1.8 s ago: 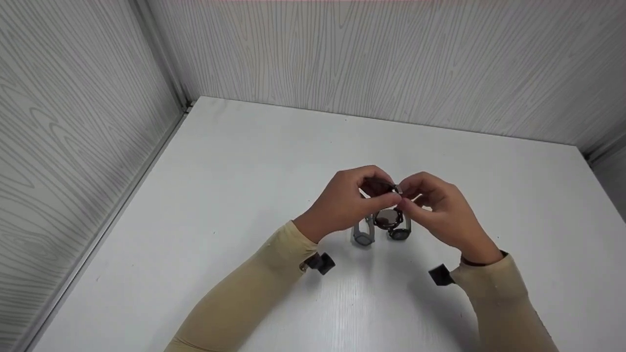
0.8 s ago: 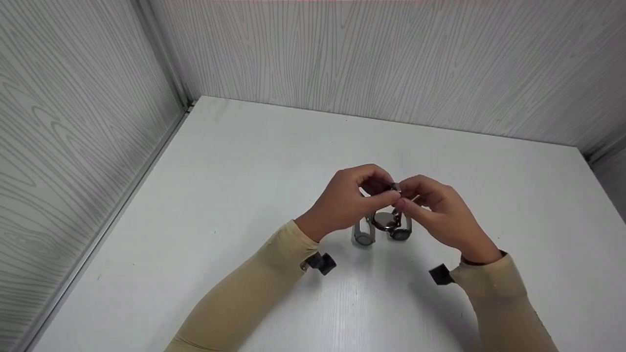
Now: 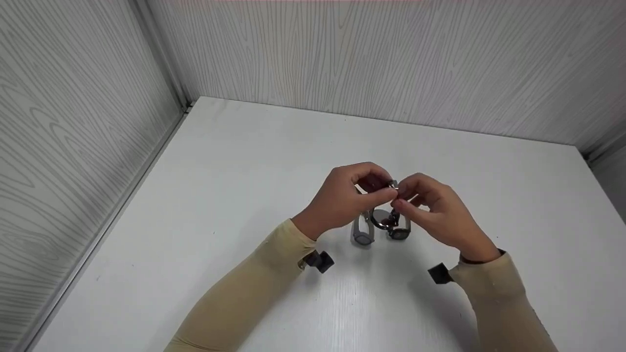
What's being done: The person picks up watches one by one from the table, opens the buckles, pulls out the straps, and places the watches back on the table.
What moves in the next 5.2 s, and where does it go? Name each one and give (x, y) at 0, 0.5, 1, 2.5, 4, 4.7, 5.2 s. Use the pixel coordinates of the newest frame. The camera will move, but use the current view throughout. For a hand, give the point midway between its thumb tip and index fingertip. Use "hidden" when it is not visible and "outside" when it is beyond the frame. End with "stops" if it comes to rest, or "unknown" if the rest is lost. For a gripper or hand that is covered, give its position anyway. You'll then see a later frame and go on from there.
black strap watch: (383, 213) (383, 214) (383, 212) (382, 211) (332, 237) (331, 249) (331, 249)
left hand: (391, 185) (391, 187) (389, 184) (380, 178) (322, 208) (356, 208) (353, 215)
right hand: (391, 196) (388, 194) (389, 195) (393, 184) (372, 198) (385, 198) (385, 199)

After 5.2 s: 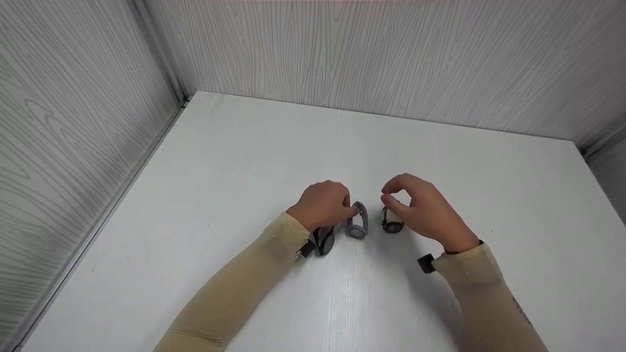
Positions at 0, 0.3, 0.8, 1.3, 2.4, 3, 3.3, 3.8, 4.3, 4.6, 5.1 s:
blue-grey strap watch: (357, 222) (357, 221) (357, 222) (358, 223) (380, 194) (385, 195) (386, 196) (382, 204) stops
left hand: (347, 208) (345, 209) (343, 210) (343, 212) (361, 180) (364, 184) (371, 181) (376, 192) (374, 187) (377, 185) (369, 189)
right hand: (378, 192) (378, 192) (378, 193) (377, 196) (384, 181) (390, 188) (391, 189) (385, 195) (380, 191) stops

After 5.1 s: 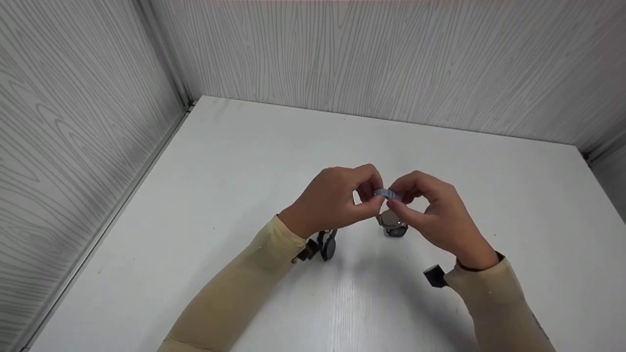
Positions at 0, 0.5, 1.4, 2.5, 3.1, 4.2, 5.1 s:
blue-grey strap watch: (388, 207) (388, 210) (384, 209) (380, 206) (378, 208) (376, 205) (379, 195)
right hand: (386, 194) (381, 198) (379, 200) (379, 199) (376, 202) (375, 204) (383, 194)

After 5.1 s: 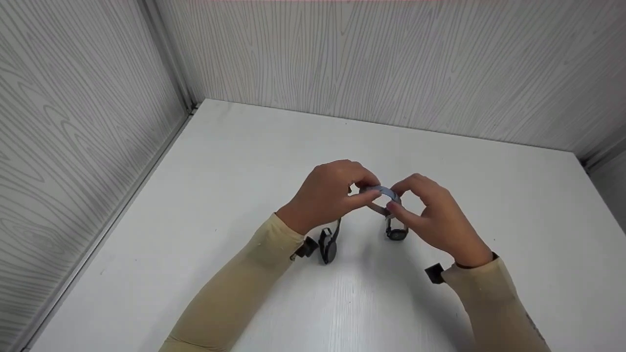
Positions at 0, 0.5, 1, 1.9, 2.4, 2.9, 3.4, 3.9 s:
left hand: (373, 187) (371, 203) (373, 193) (372, 184) (375, 193) (367, 184) (376, 198) (376, 200)
right hand: (385, 198) (380, 207) (386, 196) (395, 184) (387, 196) (390, 189) (379, 199) (380, 202)

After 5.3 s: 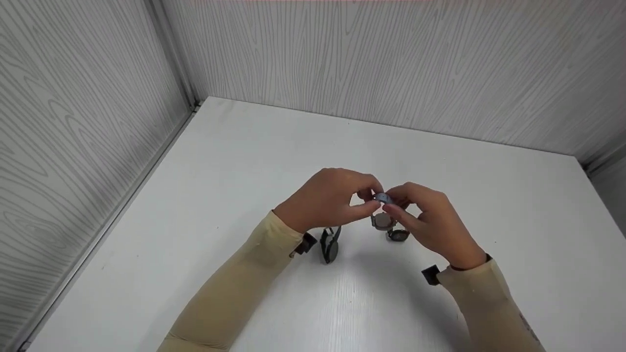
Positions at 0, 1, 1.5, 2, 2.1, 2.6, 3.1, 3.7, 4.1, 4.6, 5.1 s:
left hand: (375, 195) (369, 207) (379, 197) (368, 204) (372, 199) (380, 192) (373, 202) (377, 192) (376, 196) (371, 200) (379, 191)
right hand: (378, 203) (374, 214) (380, 204) (372, 212) (375, 207) (382, 200) (376, 208) stops

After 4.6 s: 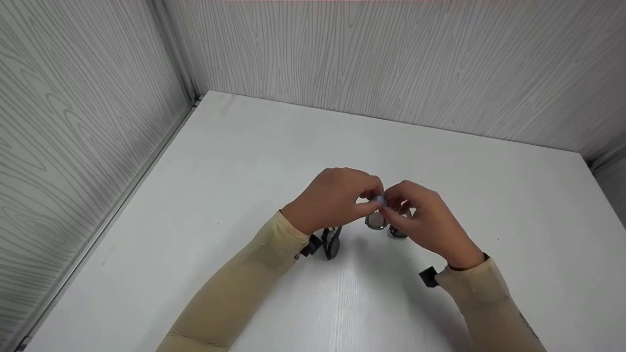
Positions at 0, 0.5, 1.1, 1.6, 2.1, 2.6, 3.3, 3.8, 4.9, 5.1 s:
blue-grey strap watch: (377, 212) (381, 212) (383, 212) (382, 211) (383, 211) (382, 208) (386, 210) (395, 216) (393, 219) (393, 221)
left hand: (373, 198) (382, 188) (383, 194) (381, 186) (384, 174) (378, 173) (384, 178) (386, 183) stops
right hand: (377, 204) (381, 202) (381, 200) (384, 199) (384, 197) (384, 197) (386, 195) (394, 196) (405, 189) (399, 190)

